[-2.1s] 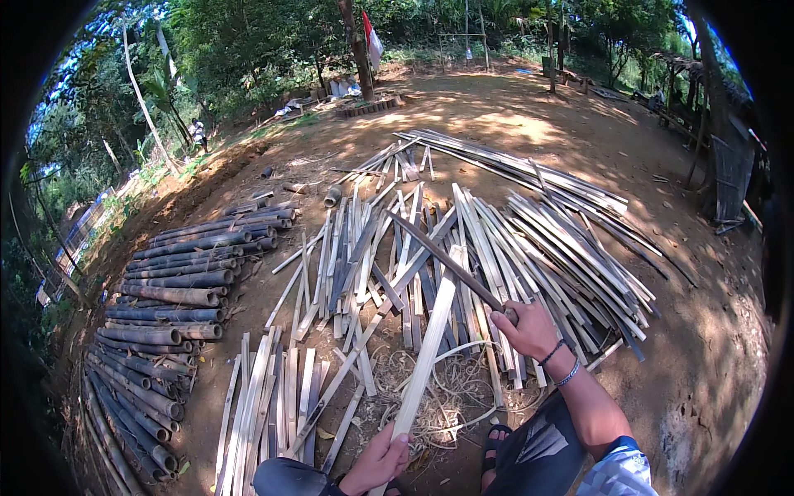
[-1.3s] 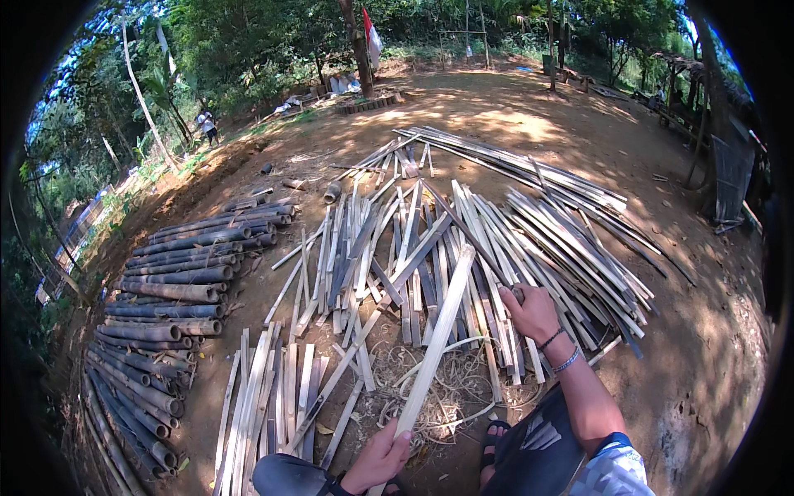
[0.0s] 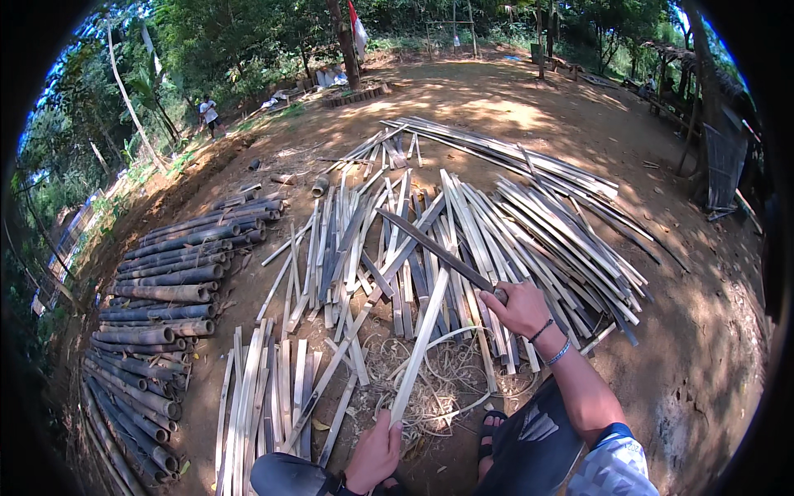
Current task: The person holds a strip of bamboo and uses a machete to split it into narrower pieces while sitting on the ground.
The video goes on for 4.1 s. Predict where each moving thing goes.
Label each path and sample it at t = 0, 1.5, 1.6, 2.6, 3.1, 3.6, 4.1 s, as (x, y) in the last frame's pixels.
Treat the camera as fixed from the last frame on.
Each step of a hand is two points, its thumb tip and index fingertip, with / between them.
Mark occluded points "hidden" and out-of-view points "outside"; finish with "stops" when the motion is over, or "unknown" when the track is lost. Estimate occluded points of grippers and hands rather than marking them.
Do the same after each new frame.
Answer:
machete with dark blade: (443, 254) (452, 264) (441, 270) (427, 265) (428, 278) (372, 371) (375, 357)
long pale bamboo strip: (402, 397) (405, 398) (400, 398) (418, 440) (377, 457) (376, 470) (378, 476)
left hand: (399, 426)/(390, 430) (400, 429)/(391, 434) (396, 429)/(389, 433) (425, 428)/(433, 431) (384, 400)/(396, 409) (378, 397)/(388, 410) (387, 397)/(395, 412)
right hand: (481, 299)/(499, 303) (488, 296)/(506, 307) (484, 303)/(503, 312) (438, 339)/(433, 352) (457, 349)/(475, 346) (434, 393)/(456, 378) (436, 384)/(460, 372)

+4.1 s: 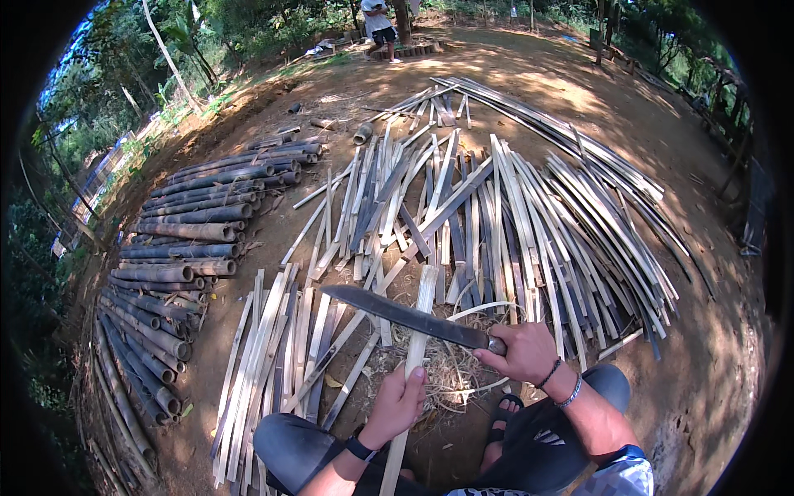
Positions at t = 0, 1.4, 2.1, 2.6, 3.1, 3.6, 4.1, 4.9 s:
machete with dark blade: (416, 320) (444, 282) (411, 315) (405, 313) (412, 307) (441, 285) (458, 267) (397, 367)
long pale bamboo strip: (396, 453) (393, 446) (398, 445) (399, 439) (402, 444) (395, 451) (386, 489) outside
left hand: (422, 367)/(427, 384) (425, 373)/(427, 388) (412, 376)/(418, 404) (409, 373)/(417, 409) (420, 372)/(430, 399) (434, 375)/(430, 367) (413, 440)/(399, 425) (388, 465)/(378, 457)
right hand: (477, 361)/(503, 351) (492, 338)/(512, 336) (483, 362)/(507, 347) (478, 363)/(500, 350) (482, 357)/(503, 346) (477, 335)/(496, 336) (483, 331)/(499, 340) (437, 409)/(459, 407)

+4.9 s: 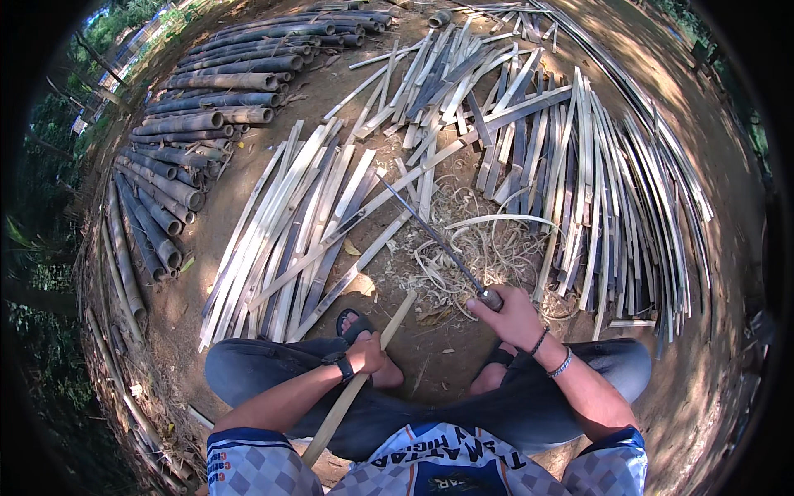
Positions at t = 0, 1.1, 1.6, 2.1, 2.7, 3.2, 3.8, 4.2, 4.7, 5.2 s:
machete with dark blade: (439, 242) (387, 270) (389, 265) (410, 291) (413, 277) (415, 272) (423, 236) (408, 265) (418, 266) (415, 269)
long pale bamboo strip: (345, 399) (288, 397) (271, 356) (262, 300) (248, 248) (249, 245) (265, 242) (303, 255) (250, 251) (249, 250)
left hand: (384, 353)/(376, 342) (321, 346)/(321, 331) (149, 395)/(179, 391) (151, 314)/(190, 322) (159, 223)/(193, 245) (164, 215)/(200, 242) (166, 209)/(201, 237) (157, 224)/(189, 252) (163, 222)/(196, 250) (166, 218)/(201, 246)
right hand: (469, 303)/(489, 310) (374, 312)/(385, 317) (373, 300)/(381, 317) (418, 322)/(424, 336) (424, 308)/(422, 326) (428, 302)/(422, 323) (434, 284)/(420, 306) (420, 302)/(415, 325) (428, 303)/(418, 325) (427, 301)/(418, 327)

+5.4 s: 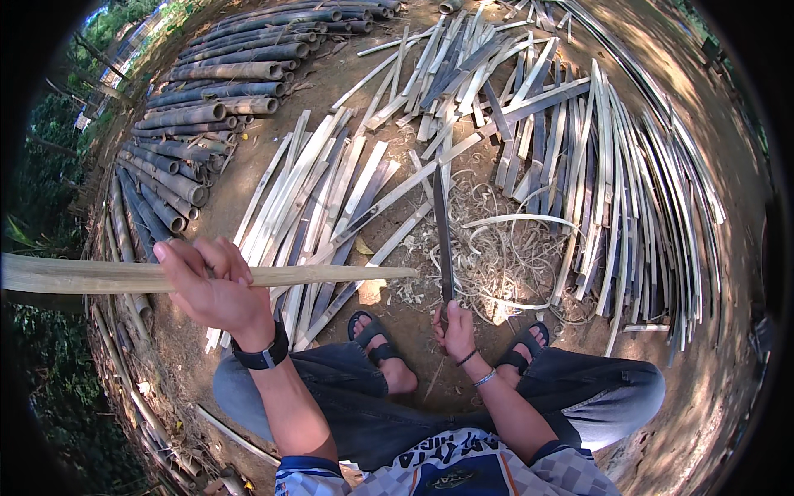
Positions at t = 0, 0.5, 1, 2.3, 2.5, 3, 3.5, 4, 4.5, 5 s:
machete with dark blade: (444, 248) (441, 253) (429, 272) (429, 255) (433, 305) (429, 302) stops
long pale bamboo strip: (254, 277) (254, 279) (254, 280) (252, 286) (259, 278) (253, 283) (252, 284) (248, 285) (246, 286) (238, 298)
left hand: (154, 247)/(198, 275) (155, 251)/(199, 278) (156, 252)/(200, 282) (154, 258)/(198, 287) (155, 245)/(200, 278) (158, 250)/(202, 281) (161, 252)/(205, 283) (162, 253)/(205, 284) (157, 257)/(203, 286) (154, 271)/(195, 298)
right hand: (451, 302)/(436, 326) (442, 311)/(434, 334) (437, 319)/(433, 343) (440, 312)/(432, 338) (437, 331)/(440, 356) (438, 329)/(437, 351) (440, 332)/(441, 355) stops

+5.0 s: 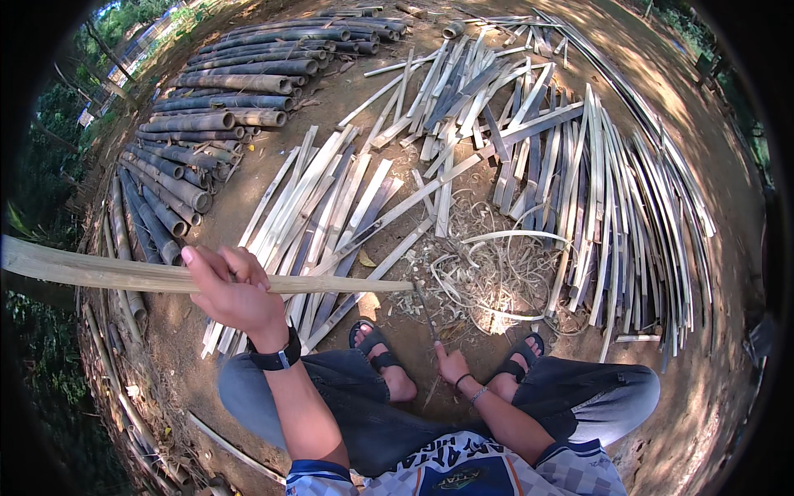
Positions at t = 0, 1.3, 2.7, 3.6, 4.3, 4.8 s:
machete with dark blade: (427, 312) (480, 268) (448, 296) (442, 291) (434, 296) (417, 311)
long pale bamboo strip: (266, 284) (266, 291) (258, 303) (256, 281) (248, 303) (252, 308)
left hand: (182, 250)/(221, 281) (168, 277)/(195, 292) (168, 294)/(193, 312) (164, 287)/(186, 273) (144, 325)/(183, 311) (142, 335)/(186, 321)
right hand: (438, 343)/(444, 365) (482, 308)/(467, 330) (454, 321)/(454, 340) (442, 326)/(446, 333) (434, 333)/(441, 339) (421, 343)/(425, 348)

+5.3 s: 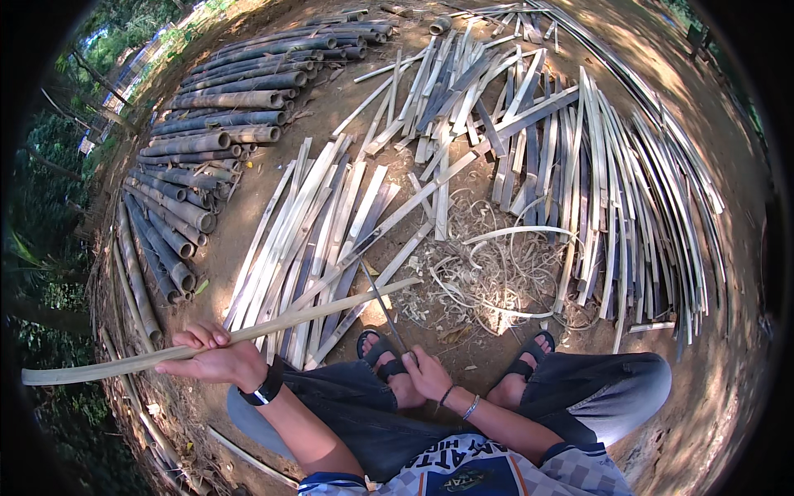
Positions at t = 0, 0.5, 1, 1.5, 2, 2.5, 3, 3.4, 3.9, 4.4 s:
machete with dark blade: (386, 312) (353, 312) (347, 310) (346, 311) (381, 301) (403, 297) (426, 301) (434, 272) (504, 269) (482, 271)
long pale bamboo strip: (251, 332) (256, 332) (259, 332) (260, 331) (263, 328) (266, 324) (264, 324) (259, 339) (418, 202) (82, 135)
left hand: (156, 372)/(193, 347) (153, 374)/(190, 349) (151, 375)/(190, 351) (153, 374)/(189, 350) (151, 369)/(191, 348) (152, 366)/(193, 344) (153, 364)/(194, 342) (125, 327)/(187, 323) (404, 143)/(425, 172) unknown
right hand: (406, 357)/(412, 357) (390, 355)/(394, 366) (391, 353)/(395, 357) (392, 352)/(399, 357) (412, 338)/(417, 348) (417, 336)/(423, 347) (423, 335)/(427, 347) (441, 321)/(452, 327) (489, 311)/(498, 313) (488, 295)/(493, 300)

